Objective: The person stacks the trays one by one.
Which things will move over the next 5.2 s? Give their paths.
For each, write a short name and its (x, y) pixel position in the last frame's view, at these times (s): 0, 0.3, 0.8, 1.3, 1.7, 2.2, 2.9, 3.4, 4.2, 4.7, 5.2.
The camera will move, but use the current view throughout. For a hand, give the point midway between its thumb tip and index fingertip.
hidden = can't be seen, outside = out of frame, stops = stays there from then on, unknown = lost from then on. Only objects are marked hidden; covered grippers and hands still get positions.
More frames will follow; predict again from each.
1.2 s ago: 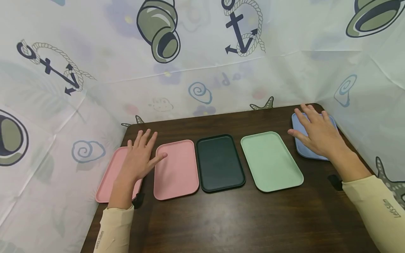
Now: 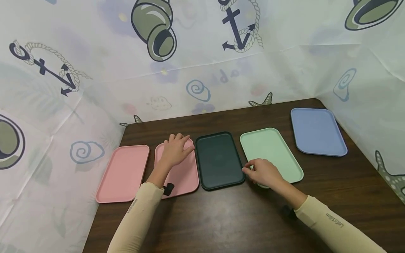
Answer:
dark green tray: (220, 161) (220, 161) (221, 161) (220, 158) (218, 149) (220, 144) (220, 145) (217, 142) stops
left hand: (187, 142) (192, 138) (194, 140) (194, 137) (192, 131) (193, 127) (193, 128) (192, 130) (236, 177) (256, 184) (252, 182)
right hand: (238, 169) (238, 171) (237, 172) (237, 169) (235, 160) (235, 154) (234, 155) (233, 156) (279, 141) (279, 142) (281, 144)

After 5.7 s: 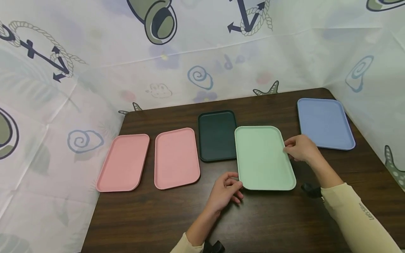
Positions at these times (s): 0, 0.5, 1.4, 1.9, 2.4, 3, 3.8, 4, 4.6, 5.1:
mint green tray: (264, 157) (233, 170) (224, 155) (223, 148) (221, 142) (221, 138) (220, 135) (220, 135) (221, 135) (215, 131)
left hand: (236, 179) (205, 195) (196, 178) (195, 169) (194, 162) (193, 157) (193, 153) (193, 152) (193, 151) (164, 160)
right hand: (278, 147) (248, 156) (237, 144) (236, 138) (234, 133) (233, 129) (232, 126) (232, 126) (232, 128) (229, 138)

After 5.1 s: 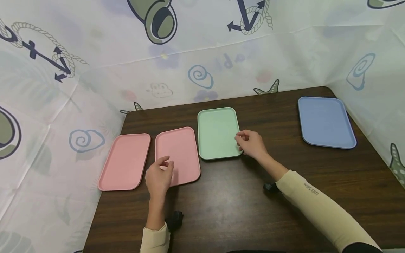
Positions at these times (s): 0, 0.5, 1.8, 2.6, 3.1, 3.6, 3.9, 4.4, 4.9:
pink tray: (177, 156) (177, 156) (177, 165) (219, 168) (221, 159) (221, 150) (220, 145) (220, 137) (219, 133)
left hand: (165, 159) (148, 177) (156, 193) (193, 191) (194, 181) (195, 171) (194, 164) (195, 156) (195, 150)
right hand: (229, 137) (199, 170) (199, 173) (240, 184) (240, 176) (240, 166) (239, 159) (238, 150) (237, 144)

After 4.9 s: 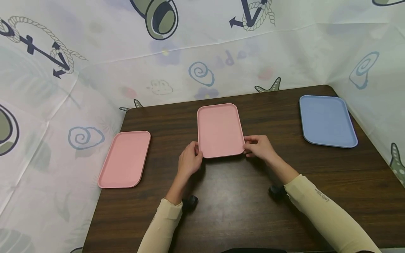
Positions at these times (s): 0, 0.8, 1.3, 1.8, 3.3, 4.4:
left hand: (195, 148) (194, 146) (195, 146) (195, 145) (307, 140) (304, 138)
right hand: (238, 143) (237, 141) (237, 142) (237, 142) (355, 141) (345, 141)

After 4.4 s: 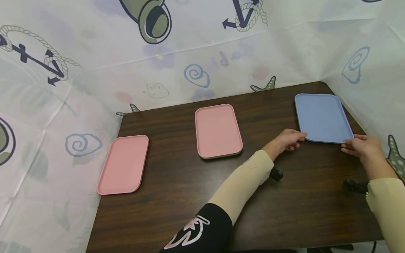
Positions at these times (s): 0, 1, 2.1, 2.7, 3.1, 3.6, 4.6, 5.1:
blue tray: (323, 118) (300, 123) (235, 157) (222, 167) (223, 165) (220, 157) (217, 138) (216, 132)
left hand: (301, 135) (275, 144) (212, 187) (200, 197) (200, 193) (196, 184) (194, 160) (192, 153)
right hand: (340, 136) (322, 146) (262, 177) (248, 187) (247, 185) (242, 177) (237, 155) (236, 149)

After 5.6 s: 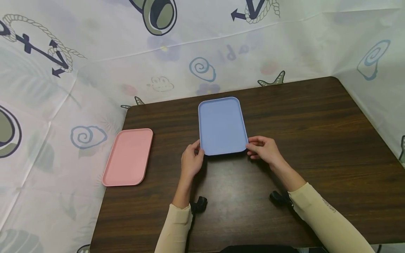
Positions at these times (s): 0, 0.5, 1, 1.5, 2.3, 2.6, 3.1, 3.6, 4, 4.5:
left hand: (196, 144) (196, 142) (196, 141) (195, 142) (196, 143) (197, 145) (185, 160) (109, 176) (98, 182) (104, 185)
right hand: (241, 143) (241, 141) (241, 140) (241, 141) (241, 142) (240, 143) (235, 158) (200, 178) (169, 178) (169, 174)

